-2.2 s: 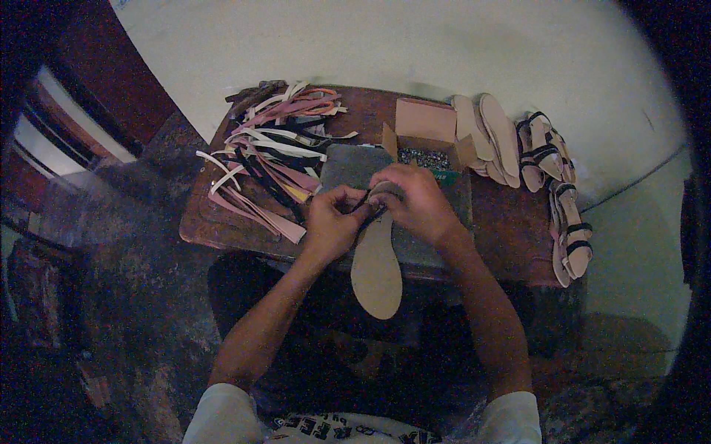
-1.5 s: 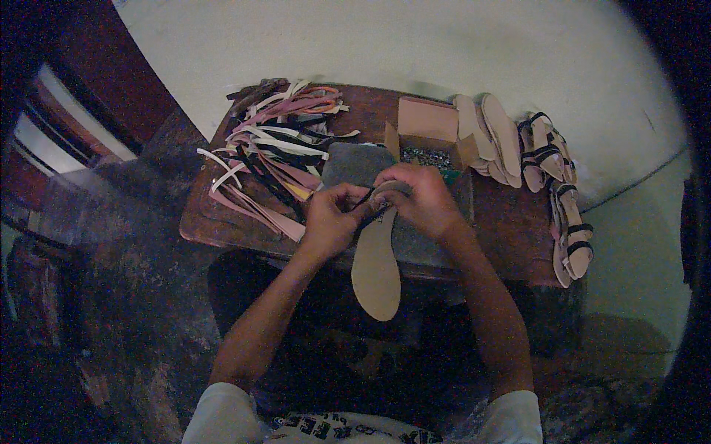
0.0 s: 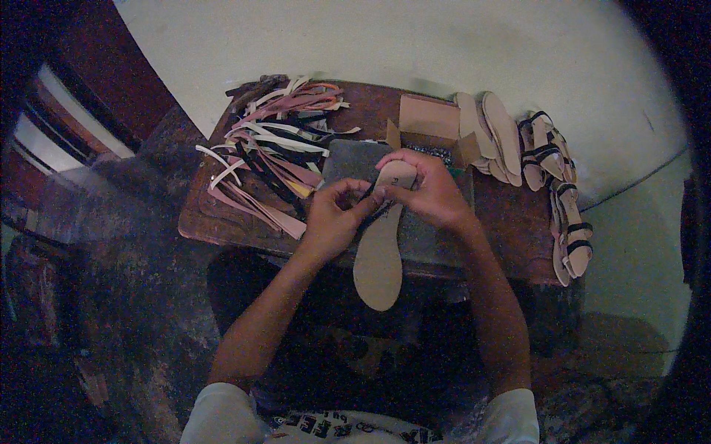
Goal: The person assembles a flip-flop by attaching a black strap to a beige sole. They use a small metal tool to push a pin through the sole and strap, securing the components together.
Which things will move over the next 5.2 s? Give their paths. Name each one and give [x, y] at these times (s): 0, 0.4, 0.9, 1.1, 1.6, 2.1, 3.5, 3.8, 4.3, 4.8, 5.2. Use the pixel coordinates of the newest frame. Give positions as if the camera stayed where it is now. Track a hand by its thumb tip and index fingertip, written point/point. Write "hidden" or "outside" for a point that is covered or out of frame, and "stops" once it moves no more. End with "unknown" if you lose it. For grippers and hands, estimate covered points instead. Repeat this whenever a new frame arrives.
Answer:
beige flip-flop sole: [379, 235] [380, 238] [381, 239] [380, 225] [383, 218] [371, 200] [377, 209] [375, 209] [377, 222] [375, 226] [382, 227]
black V-shaped strap: [364, 221] [368, 221] [368, 219] [361, 214] [360, 209] [375, 249] [379, 251] [379, 252] [388, 263] [387, 264] [404, 265]
left hand: [380, 195]/[375, 194] [382, 199]/[374, 195] [377, 199]/[372, 191] [371, 189]/[368, 183] [359, 182]/[351, 175] [346, 169]/[339, 168] [358, 177]/[353, 159] [359, 179]/[355, 161] [366, 180]/[362, 169] [366, 184]/[364, 178] [363, 187]/[360, 179]
right hand: [382, 190]/[382, 171] [384, 190]/[386, 174] [381, 184]/[388, 160] [389, 162]/[396, 146] [367, 186]/[380, 183] [413, 160]/[421, 169] [388, 171]/[392, 162] [390, 173]/[391, 163] [382, 186]/[377, 180] [384, 192]/[377, 184] [382, 190]/[376, 177]

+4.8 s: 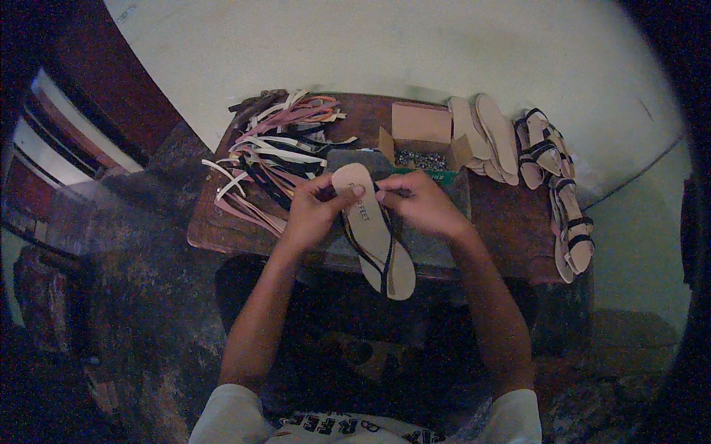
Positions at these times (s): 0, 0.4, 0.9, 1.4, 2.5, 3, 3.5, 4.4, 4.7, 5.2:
beige flip-flop sole: [372, 231] [379, 232] [381, 238] [383, 244] [379, 243] [378, 245] [393, 241] stops
black V-shaped strap: [384, 268] [401, 268] [408, 274] [406, 278] [404, 276] [403, 276] [416, 273] stops
left hand: [361, 191]/[359, 185] [358, 194]/[356, 186] [349, 184]/[352, 189] [351, 187]/[351, 189] [358, 199]/[353, 196] [358, 202]/[356, 204] [376, 198]/[372, 201] [388, 196]/[383, 194] stops
right hand: [379, 198]/[373, 190] [377, 196]/[372, 184] [370, 204]/[368, 191] [371, 210]/[366, 195] [372, 213]/[363, 196] [369, 216]/[365, 200] [413, 173]/[411, 166] [432, 156]/[426, 153] [429, 155]/[428, 151] [424, 155]/[428, 151]

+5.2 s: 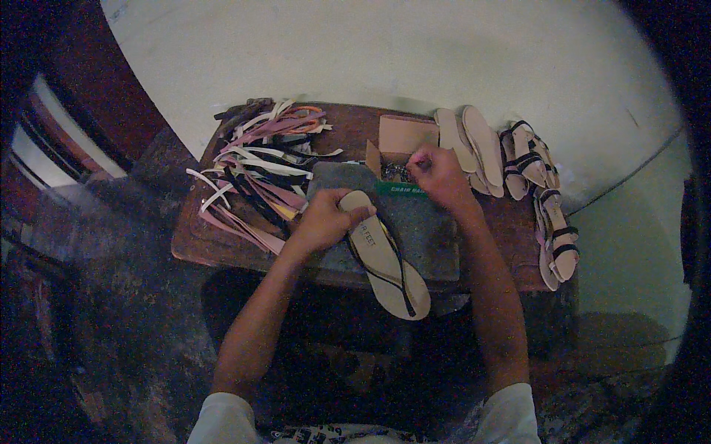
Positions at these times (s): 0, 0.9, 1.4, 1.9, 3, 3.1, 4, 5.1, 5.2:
beige flip-flop sole: [380, 253] [376, 251] [378, 246] [377, 244] [374, 242] stops
black V-shaped strap: [402, 283] [397, 284] [405, 277] [404, 275] [400, 272] [400, 272] [400, 271] [402, 262] [402, 262]
small metal pin: [416, 165] [368, 202] [364, 204] [366, 202] [365, 203] [365, 202] [363, 197] [355, 200] [355, 200]
left hand: [372, 212]/[366, 211] [363, 205]/[358, 210] [359, 197]/[358, 204] [359, 195]/[356, 203] [358, 195]/[355, 200] [360, 197]/[355, 198] [357, 193]/[353, 198] [352, 191]/[349, 193] [353, 191]/[350, 193]
right hand: [411, 168]/[415, 164] [378, 205]/[375, 201] [374, 213]/[371, 206] [374, 214]/[376, 207] [373, 213]/[375, 206] [373, 213]/[374, 206] [364, 211]/[363, 199] [359, 208]/[361, 197] [360, 205]/[363, 197]

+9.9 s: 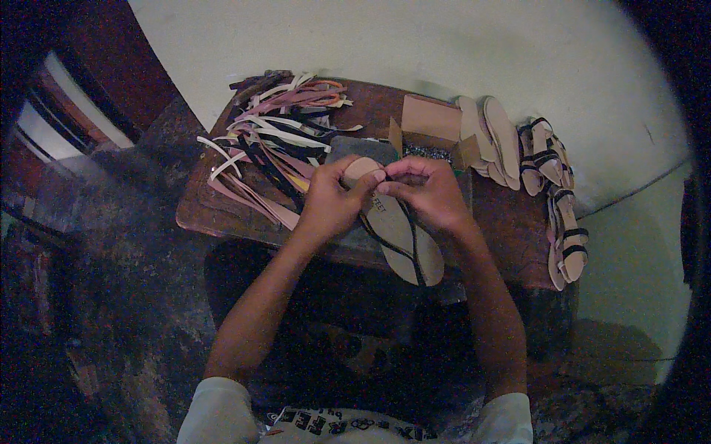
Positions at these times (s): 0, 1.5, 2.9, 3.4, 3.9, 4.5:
left hand: [382, 174]/[377, 174] [373, 170]/[370, 166] stops

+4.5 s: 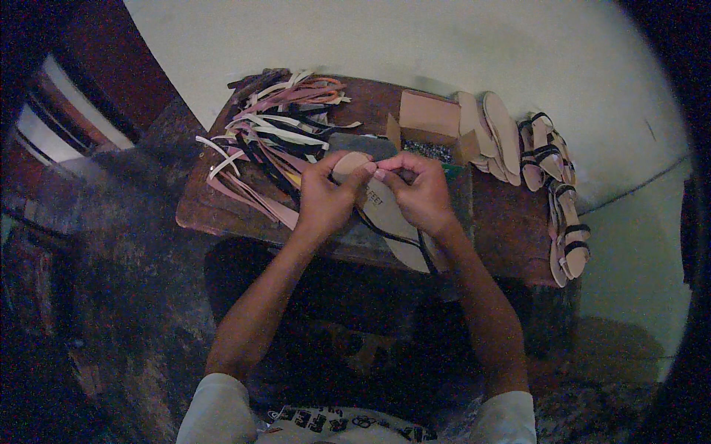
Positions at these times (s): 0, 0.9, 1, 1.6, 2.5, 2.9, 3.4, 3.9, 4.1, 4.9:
beige flip-flop sole: [388, 213] [390, 205] [392, 206] [387, 206] [386, 187] [399, 184] [360, 150] stops
black V-shaped strap: [420, 244] [421, 240] [421, 241] [410, 244] [412, 223] [405, 224] [375, 187] [374, 191] [376, 184] [370, 182]
small metal pin: hidden [380, 159] [381, 160] hidden hidden [415, 136] [363, 104] [367, 115] [384, 116] [374, 115]
left hand: [373, 168]/[368, 162] [369, 169]/[365, 161] [369, 168]/[366, 162] [364, 170]/[361, 159] [365, 167]/[352, 142] [389, 184]/[383, 179] [351, 154]/[347, 158] [359, 163]/[349, 162] [370, 187]/[365, 173] [375, 193]/[367, 179]
right hand: [375, 175]/[377, 170] [388, 165]/[387, 160] [390, 165]/[388, 161] [381, 176]/[385, 163] [383, 169]/[392, 155] [407, 150]/[414, 143] [382, 194]/[388, 170] [381, 210]/[385, 203] [384, 201]/[385, 193] [388, 203]/[377, 193]

